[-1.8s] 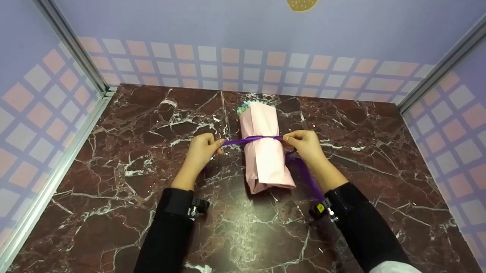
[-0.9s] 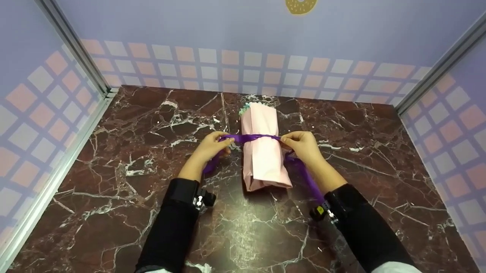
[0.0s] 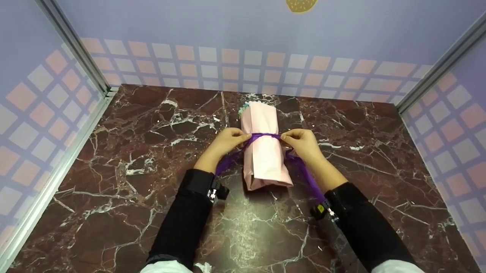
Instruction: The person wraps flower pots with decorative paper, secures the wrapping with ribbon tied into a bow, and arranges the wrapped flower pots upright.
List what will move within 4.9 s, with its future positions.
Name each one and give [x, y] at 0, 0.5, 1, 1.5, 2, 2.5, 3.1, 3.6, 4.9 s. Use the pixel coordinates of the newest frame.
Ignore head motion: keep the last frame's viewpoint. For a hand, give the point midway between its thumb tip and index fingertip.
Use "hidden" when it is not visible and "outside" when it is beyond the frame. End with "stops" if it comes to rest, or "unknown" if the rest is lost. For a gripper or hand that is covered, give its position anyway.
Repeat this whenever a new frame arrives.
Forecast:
left hand: [247, 136] [249, 136] [248, 136] [246, 137] [246, 138] [246, 139] [246, 139] [246, 137] [249, 124]

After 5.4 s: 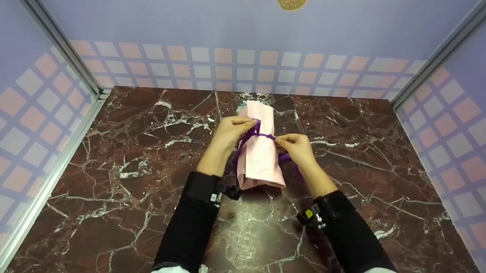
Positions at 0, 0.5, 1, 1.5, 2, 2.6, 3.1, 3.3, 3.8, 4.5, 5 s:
purple satin ribbon: [257, 133] [259, 134] [259, 134] [257, 133] [258, 131] [259, 131] [261, 131] [261, 130] [262, 130] [266, 127] [266, 128]
left hand: [253, 118] [257, 115] [258, 115] [255, 114] [254, 114] [253, 113] [257, 112] [259, 113] [256, 113] [263, 116] [260, 117]
right hand: [273, 137] [273, 137] [273, 137] [274, 135] [279, 136] [280, 125] [266, 113] [260, 113] [259, 117] [268, 118] [268, 119]

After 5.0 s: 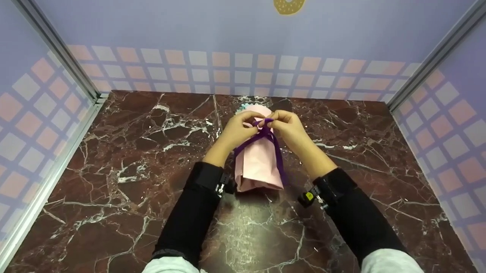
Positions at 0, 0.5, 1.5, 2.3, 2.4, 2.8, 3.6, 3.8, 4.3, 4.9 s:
left hand: [259, 120] [249, 123] [246, 128] [261, 127] [262, 127] [263, 125] [259, 122] stops
right hand: [267, 122] [269, 121] [266, 118] [263, 119] [264, 118] [265, 129] [265, 132] [268, 128] [268, 132] [272, 134]

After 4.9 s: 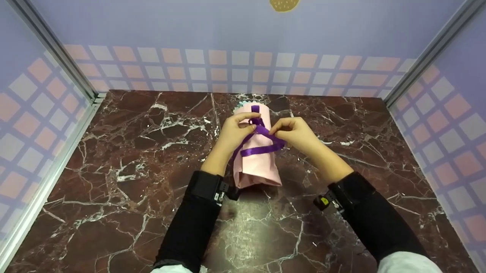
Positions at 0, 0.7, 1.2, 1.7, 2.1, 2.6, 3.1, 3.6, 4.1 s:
right hand: [270, 131] [266, 134] [265, 130] [262, 125] [258, 125] [256, 121] [258, 122] stops

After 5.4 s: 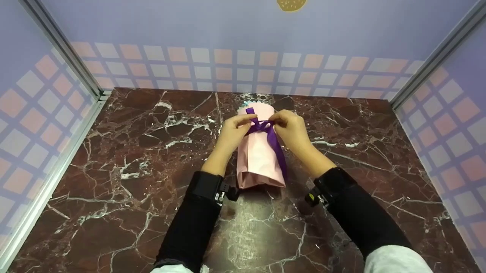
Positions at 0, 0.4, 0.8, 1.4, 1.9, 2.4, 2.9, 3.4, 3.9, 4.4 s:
left hand: [251, 118] [251, 115] [251, 117] [250, 115] [247, 115] [244, 115] [245, 116] [239, 118] [233, 123] [230, 129]
right hand: [271, 119] [272, 119] [274, 118] [273, 119] [273, 119] [274, 120] [276, 120] [283, 123] [285, 128] [283, 134]

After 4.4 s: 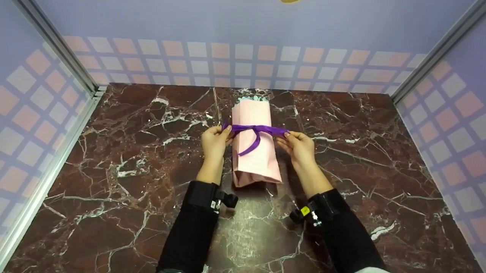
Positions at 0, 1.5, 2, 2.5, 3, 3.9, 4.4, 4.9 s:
left hand: [228, 126] [228, 136] [228, 137] [228, 128] [220, 125] [234, 142] [233, 144] [238, 131]
right hand: [283, 131] [278, 140] [278, 139] [283, 133] [270, 117] [260, 125] [266, 139] [255, 116]

